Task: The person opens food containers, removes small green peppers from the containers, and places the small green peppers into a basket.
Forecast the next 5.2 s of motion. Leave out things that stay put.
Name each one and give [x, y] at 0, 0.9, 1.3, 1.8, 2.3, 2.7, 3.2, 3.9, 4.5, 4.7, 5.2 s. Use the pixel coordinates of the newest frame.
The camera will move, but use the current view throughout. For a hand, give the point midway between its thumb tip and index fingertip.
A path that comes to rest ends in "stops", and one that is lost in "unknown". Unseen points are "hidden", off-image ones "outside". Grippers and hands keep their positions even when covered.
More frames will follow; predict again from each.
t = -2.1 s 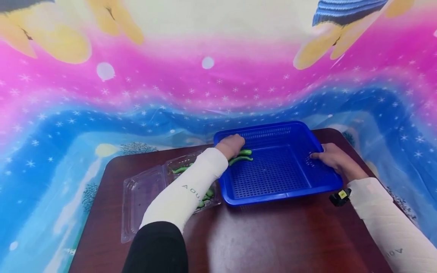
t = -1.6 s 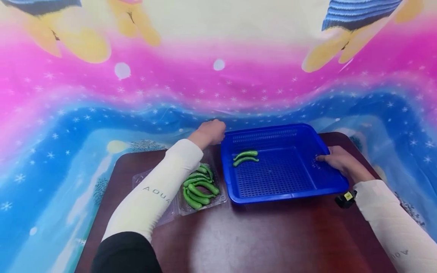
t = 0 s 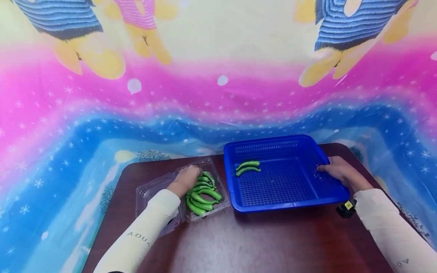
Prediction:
small green pepper: hidden [201, 171] [201, 157] [216, 144] [239, 140] [249, 142] [256, 151] [257, 163] [256, 171] stops
left hand: [198, 179] [199, 174] [197, 159] [212, 146] [234, 144] [243, 143] [251, 148] [254, 162] [256, 171] stops

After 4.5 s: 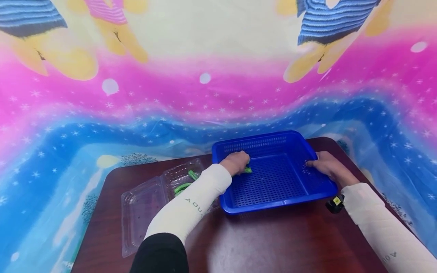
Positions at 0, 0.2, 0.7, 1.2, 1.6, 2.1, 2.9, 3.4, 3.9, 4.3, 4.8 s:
small green pepper: [193, 175] [193, 175] [193, 175] [193, 175] [193, 175] [193, 175] [196, 181] [194, 180] [191, 169] [192, 157] [204, 145]
left hand: [245, 170] [244, 169] [245, 169] [233, 157] [213, 147] [193, 170] [195, 179] [190, 177] [188, 167] [187, 155] [199, 144]

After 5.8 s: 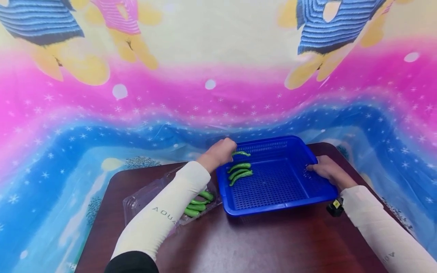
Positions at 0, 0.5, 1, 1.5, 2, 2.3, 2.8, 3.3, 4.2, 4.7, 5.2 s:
small green pepper: [240, 153] [251, 165] [248, 171] [248, 177] [247, 178] [247, 177] [242, 178] stops
left hand: [234, 158] [244, 169] [246, 177] [244, 182] [245, 179] [245, 177] [245, 170] [221, 138] [183, 179] [184, 186] [186, 187]

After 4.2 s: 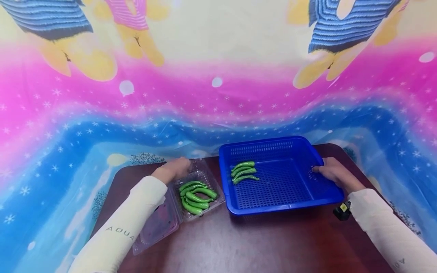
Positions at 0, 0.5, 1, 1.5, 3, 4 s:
small green pepper: [192, 183] [192, 183] [194, 182] [195, 176] [202, 144] [234, 147]
left hand: [188, 176] [188, 184] [190, 185] [188, 180] [198, 146] [228, 148]

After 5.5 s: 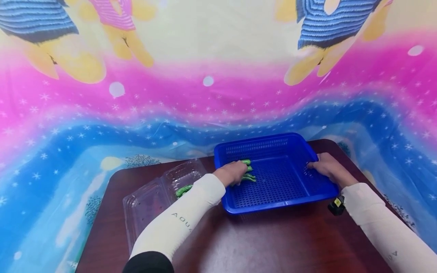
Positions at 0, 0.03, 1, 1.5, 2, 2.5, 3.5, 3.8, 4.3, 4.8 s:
small green pepper: [189, 188] [189, 188] [189, 188] [189, 188] [189, 188] [189, 188] [191, 186] [191, 187] [189, 175] [189, 157]
left hand: [243, 183] [243, 183] [245, 180] [234, 153] [197, 162] [189, 181] [185, 185] [185, 186] [183, 179] [187, 159]

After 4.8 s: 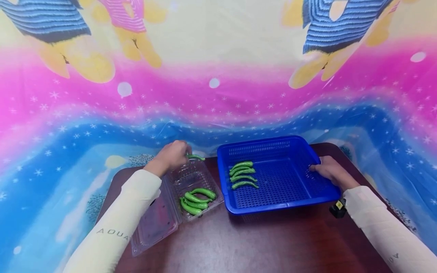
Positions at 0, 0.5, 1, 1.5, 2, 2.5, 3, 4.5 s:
small green pepper: [195, 157] [210, 146] [226, 139] [240, 143] [259, 145] [275, 152] [276, 156] [272, 161]
left hand: [191, 159] [204, 146] [216, 142] [232, 144] [250, 145] [269, 154] [271, 157] [267, 161]

